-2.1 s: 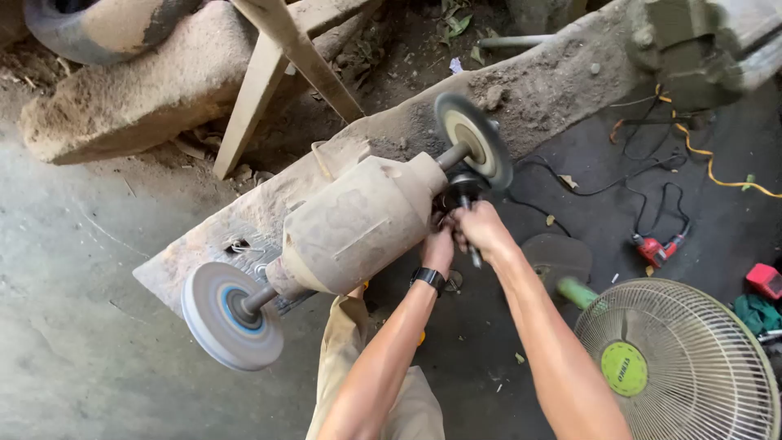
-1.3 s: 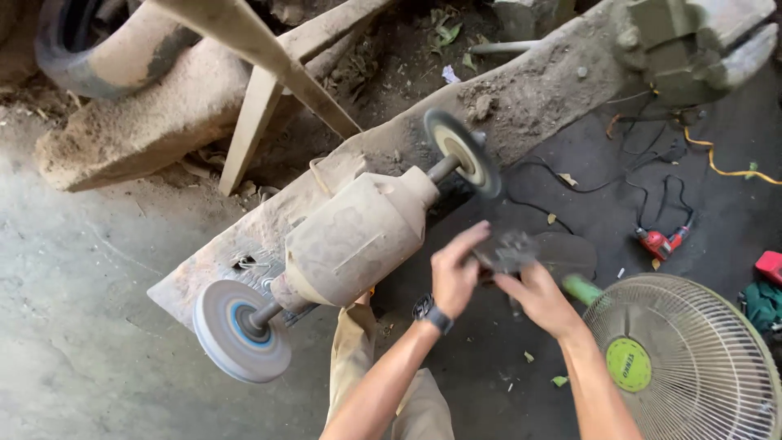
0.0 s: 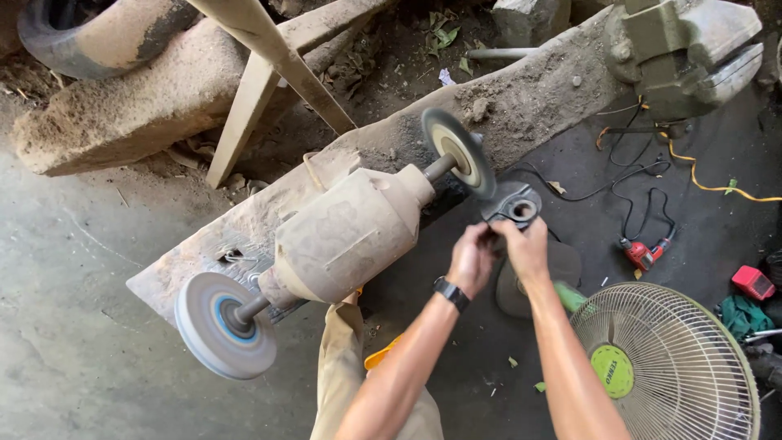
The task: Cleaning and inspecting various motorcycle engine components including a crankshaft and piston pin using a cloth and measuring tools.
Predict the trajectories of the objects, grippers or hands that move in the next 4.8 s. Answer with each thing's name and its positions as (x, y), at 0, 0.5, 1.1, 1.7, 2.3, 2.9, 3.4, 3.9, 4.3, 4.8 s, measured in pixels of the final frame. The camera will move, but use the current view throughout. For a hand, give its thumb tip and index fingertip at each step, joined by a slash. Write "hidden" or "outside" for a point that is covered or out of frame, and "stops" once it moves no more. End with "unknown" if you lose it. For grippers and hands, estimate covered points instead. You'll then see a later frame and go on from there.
steel crankshaft half (round web with shaft): (511, 208) (488, 240) (496, 212) (480, 210) (481, 229) (500, 202) (470, 210) (484, 197) (486, 278) (485, 310)
left hand: (479, 224)/(487, 228) (459, 238)/(474, 235) (464, 218)/(480, 215) (462, 220)/(463, 209) (476, 248)/(472, 225) (501, 229)/(494, 208) (475, 237)/(469, 217) (480, 222)/(480, 210) (462, 307)/(461, 280) (437, 313)/(436, 290)
right hand: (500, 222)/(498, 215) (498, 255)/(484, 240) (482, 224)/(481, 212) (507, 204)/(486, 194) (501, 239)/(486, 221) (504, 215)/(501, 192) (471, 225)/(474, 200) (479, 207)/(485, 188) (494, 288)/(487, 272) (478, 314)/(474, 318)

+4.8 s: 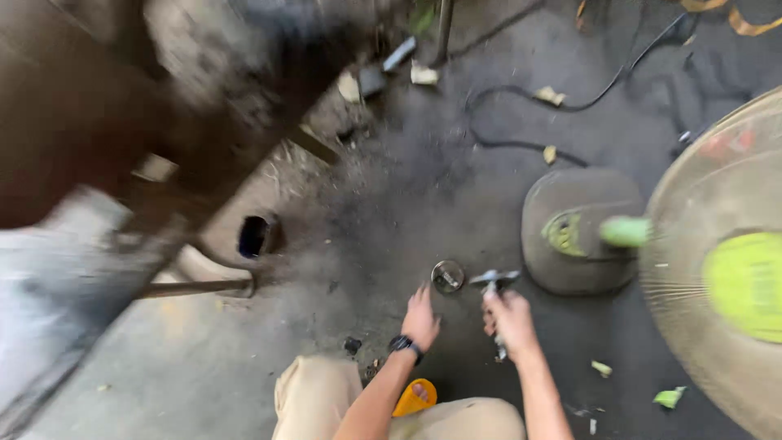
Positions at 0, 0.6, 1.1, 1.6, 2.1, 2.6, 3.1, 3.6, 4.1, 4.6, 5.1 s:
steel crankshaft half (round web with shaft): (494, 282) (444, 252) (438, 264) stops
steel crankshaft half (round web with shaft): (448, 276) (444, 298) (442, 390) outside (366, 173) (318, 65) (293, 53) (263, 69) outside (267, 74) (296, 46)
left hand: (438, 317)/(425, 283) (441, 293)/(439, 284) (426, 357)/(424, 365) (452, 406)/(448, 419) (351, 206)/(335, 164) (279, 92)/(272, 50) (272, 91)/(240, 38) (241, 109)/(234, 58) (274, 48)/(273, 43) (226, 132)/(235, 57) (246, 68)/(244, 32)
right hand: (489, 295)/(486, 303) (457, 256)/(456, 251) (472, 343)/(469, 338) outside/(482, 435) (420, 134)/(389, 167) (368, 34)/(347, 63) (347, 18)/(327, 54) (334, 42)/(305, 72) outside (358, 69)/(316, 99) (354, 32)/(332, 61)

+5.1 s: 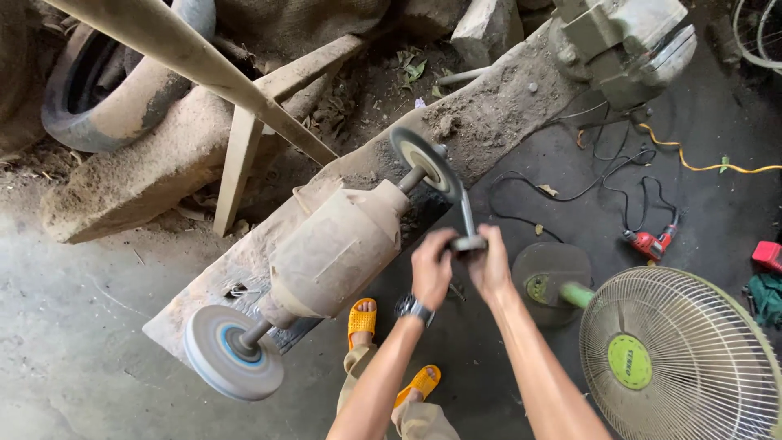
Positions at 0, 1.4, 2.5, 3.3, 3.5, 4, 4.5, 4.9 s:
steel crankshaft half (round web with shaft): (469, 244) (468, 246) (463, 223) (458, 209) (470, 252) (462, 232) (475, 327) (497, 308)
left hand: (445, 248)/(447, 233) (451, 254)/(441, 238) (442, 233)/(441, 225) (441, 218)/(436, 217) (445, 257)/(447, 243) (448, 245)/(437, 234) (450, 348)/(464, 309) (480, 321)/(476, 325)
right hand: (486, 228)/(470, 235) (487, 227)/(466, 235) (478, 204)/(459, 211) (477, 191)/(457, 200) (488, 232)/(467, 242) (479, 211)/(458, 222) (483, 326)/(477, 317) (491, 332)/(496, 302)

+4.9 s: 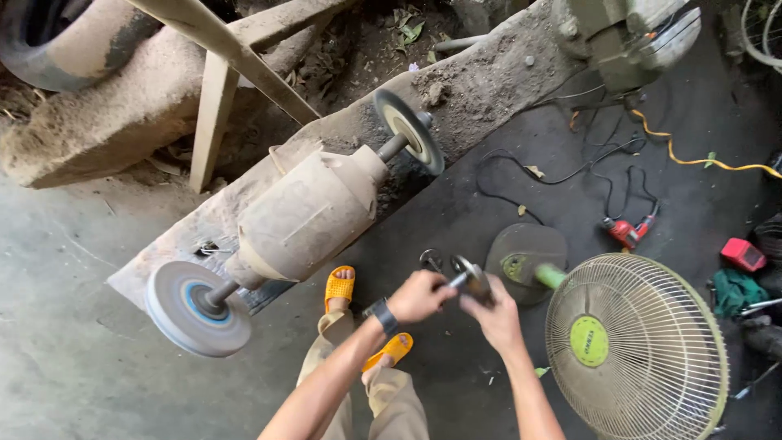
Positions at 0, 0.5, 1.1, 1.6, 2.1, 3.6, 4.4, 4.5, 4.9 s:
steel crankshaft half (round web with shaft): (472, 280) (456, 162) (457, 165) (457, 165) (454, 163) (418, 184) (415, 194) (436, 198) (412, 190)
left hand: (453, 290)/(450, 295) (423, 188)/(422, 182) (438, 178)/(423, 182) (437, 189)/(424, 186) (432, 186)/(421, 180) (412, 191)/(411, 187) (408, 210)/(406, 201) (424, 202)/(418, 186) (407, 206)/(407, 205)
right hand: (464, 302)/(472, 274) (454, 166)/(467, 167) (449, 189)/(451, 176) (459, 175)/(463, 164) (458, 173)/(462, 169) (419, 184)/(423, 188) (410, 208)/(413, 218) (432, 207)/(431, 218) (403, 198)/(403, 207)

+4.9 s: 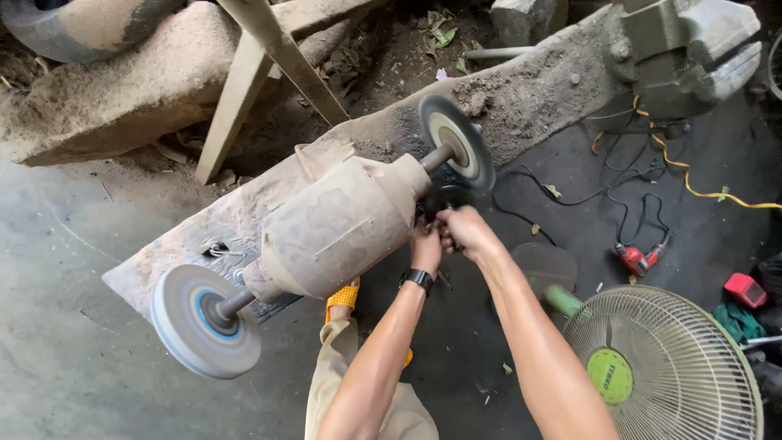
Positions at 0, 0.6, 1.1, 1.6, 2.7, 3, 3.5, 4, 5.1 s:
steel crankshaft half (round web with shaft): (447, 204) (447, 197) (484, 232) (499, 186) (497, 222) (484, 191) (481, 235) (477, 195) (494, 189)
left hand: (439, 220)/(437, 219) (442, 217)/(443, 213) (449, 239)/(463, 230) (463, 193)/(474, 193) (471, 227)/(480, 223) (454, 191)/(462, 190) (457, 236)/(474, 225) (467, 197)/(470, 195) (500, 211)/(492, 192)
right hand: (438, 212)/(439, 223) (441, 208)/(443, 220) (473, 248)/(474, 232) (478, 195)/(483, 189) (476, 245)/(482, 227) (466, 198)/(470, 192) (497, 250)/(482, 225) (503, 184)/(485, 178) (510, 189)/(500, 180)

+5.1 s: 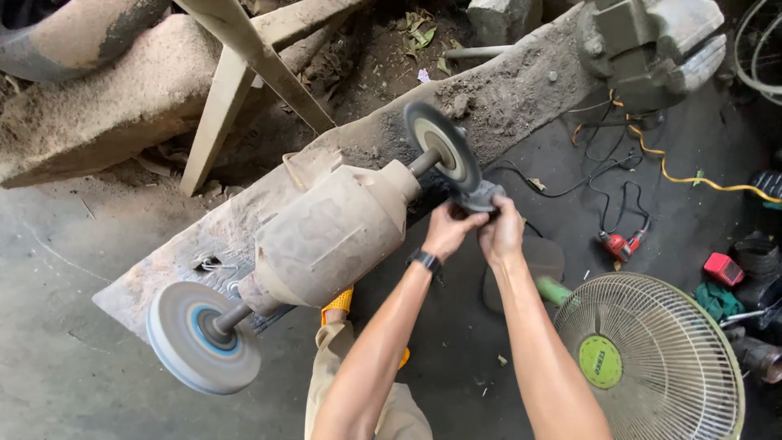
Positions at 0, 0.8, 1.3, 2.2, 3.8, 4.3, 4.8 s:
steel crankshaft half (round web with shaft): (433, 277) (433, 277) (441, 292) (450, 308) outside outside hidden
steel crankshaft half (round web with shaft): (478, 197) (470, 201) (421, 324) (376, 297) hidden hidden outside
left hand: (484, 218)/(476, 199) (474, 220)/(468, 200) (401, 313)/(413, 304) (361, 288)/(374, 289) unknown
right hand: (493, 197)/(483, 188) (501, 190)/(480, 182) (446, 328)/(443, 319) (461, 302)/(458, 299) outside outside unknown

